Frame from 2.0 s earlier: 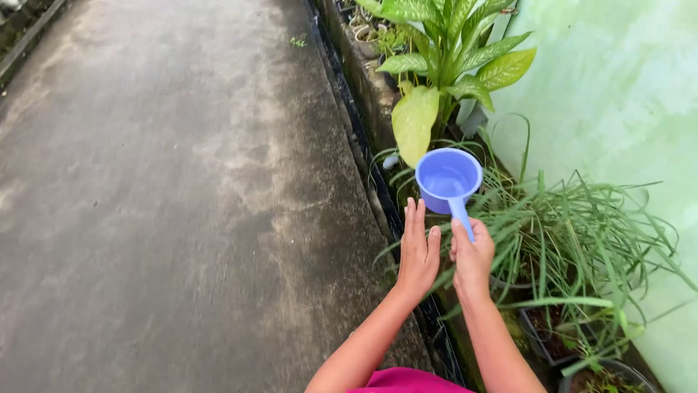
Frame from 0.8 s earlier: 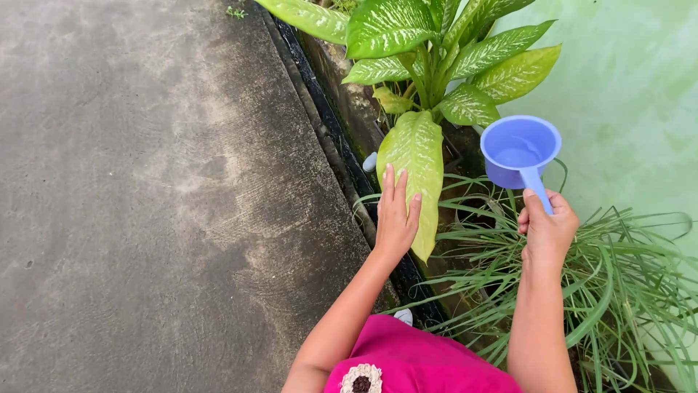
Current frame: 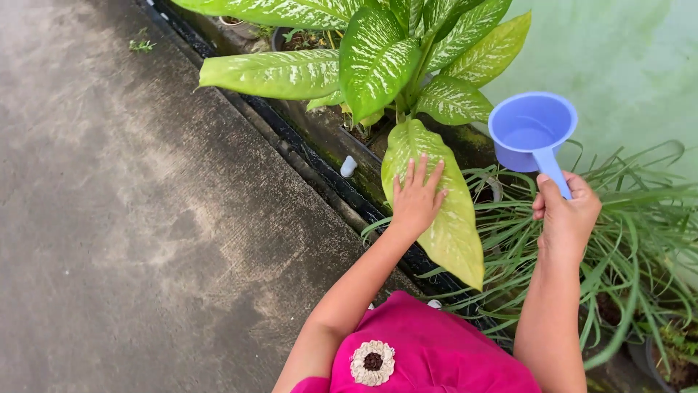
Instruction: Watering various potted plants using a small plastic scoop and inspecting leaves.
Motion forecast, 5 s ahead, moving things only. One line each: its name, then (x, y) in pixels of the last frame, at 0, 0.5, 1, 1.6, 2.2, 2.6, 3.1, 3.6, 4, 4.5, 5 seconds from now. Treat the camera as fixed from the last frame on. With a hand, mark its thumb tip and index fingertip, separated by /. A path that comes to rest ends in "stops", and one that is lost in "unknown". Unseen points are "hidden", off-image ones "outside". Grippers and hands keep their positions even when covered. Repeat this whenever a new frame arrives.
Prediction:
blue plastic water scoop: (532, 133) (513, 139) (503, 94) (535, 89) (529, 67) (522, 61) (515, 60) (516, 53) stops
left hand: (447, 189)/(441, 160) (446, 190)/(443, 175) (428, 190)/(423, 171) (410, 193)/(406, 169) (410, 193)/(406, 165) (418, 193)/(411, 164) stops
right hand: (542, 176)/(543, 175) (526, 179)/(528, 178) (522, 125)/(529, 127) (550, 116)/(558, 118) (539, 91)/(550, 90) (532, 83)/(545, 79) (526, 79)/(538, 79) (525, 70)/(536, 70) (526, 67)/(537, 70) stops

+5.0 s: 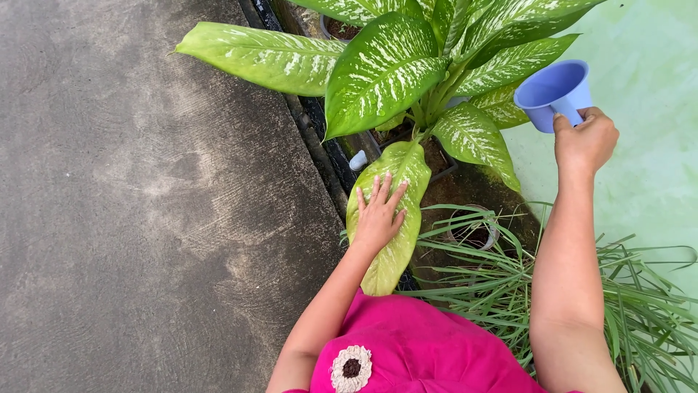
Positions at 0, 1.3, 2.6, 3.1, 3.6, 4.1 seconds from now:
blue plastic water scoop: (553, 97) (549, 99) (436, 127) (372, 141) (316, 125) (319, 127)
left hand: (404, 212)/(407, 182) (406, 212)/(407, 182) (440, 177)/(443, 165) (380, 178)/(390, 167) (321, 160)/(326, 160) (320, 158)/(322, 158)
right hand: (559, 117)/(571, 123) (556, 119)/(567, 124) (452, 185)/(438, 187) (386, 197)/(381, 189) (408, 228)/(405, 218) (427, 246)/(424, 239)

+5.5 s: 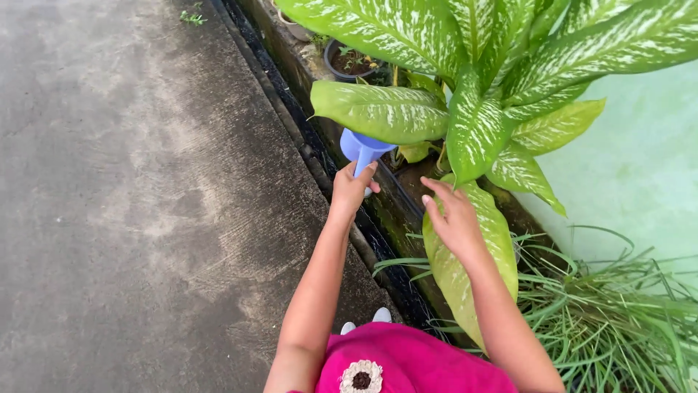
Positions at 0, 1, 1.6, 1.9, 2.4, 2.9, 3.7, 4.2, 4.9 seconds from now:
blue plastic water scoop: (366, 142) (297, 91) (314, 83) (310, 57) (314, 4) (319, 20) (356, 30) (372, 26) (383, 19)
left hand: (373, 167)/(377, 168) (288, 125)/(295, 128) (298, 108)/(304, 114) (297, 82)/(303, 89) (295, 25)/(303, 33) (299, 35)/(305, 43) (335, 46)/(340, 54) (351, 44)/(356, 52) (359, 36)/(364, 44)
right hand: (426, 199)/(421, 180) (345, 150)/(352, 138) (371, 142)/(383, 139) (351, 84)/(362, 80) (354, 87)/(363, 80) (336, 94)/(346, 89) (354, 85)/(367, 82) (368, 75)/(382, 70) (384, 74)/(400, 66)

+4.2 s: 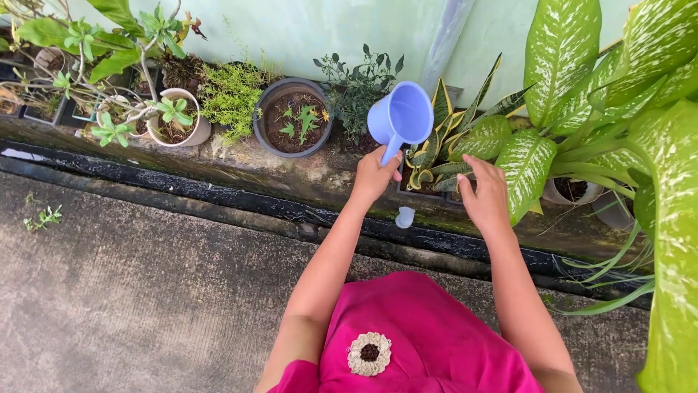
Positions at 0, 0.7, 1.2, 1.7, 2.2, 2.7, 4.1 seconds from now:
blue plastic water scoop: (400, 116) (401, 97) (404, 92) (408, 87) (408, 85) stops
left hand: (397, 156)/(400, 155) (393, 138)/(396, 137) (397, 133)/(401, 133) (399, 129)/(401, 131) (398, 127)/(400, 130) (401, 124)/(400, 124) (404, 125)/(401, 125)
right hand: (461, 177)/(465, 157) (457, 154)/(463, 130) (457, 155)/(463, 132) stops

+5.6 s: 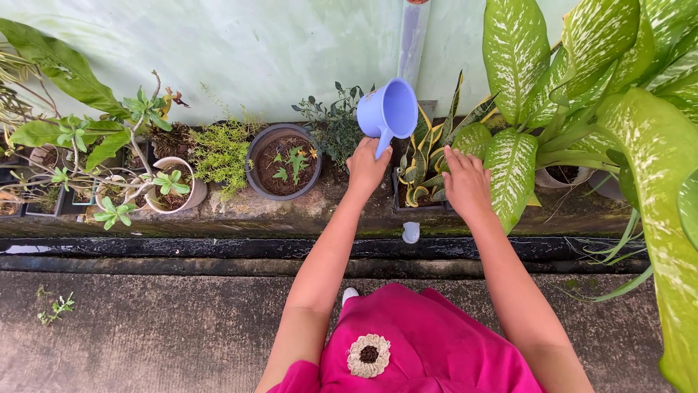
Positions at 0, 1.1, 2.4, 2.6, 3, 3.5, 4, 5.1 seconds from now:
blue plastic water scoop: (388, 111) (394, 109) (401, 105) stops
left hand: (388, 149)/(386, 150) (392, 147)/(390, 149) (398, 143)/(397, 143) stops

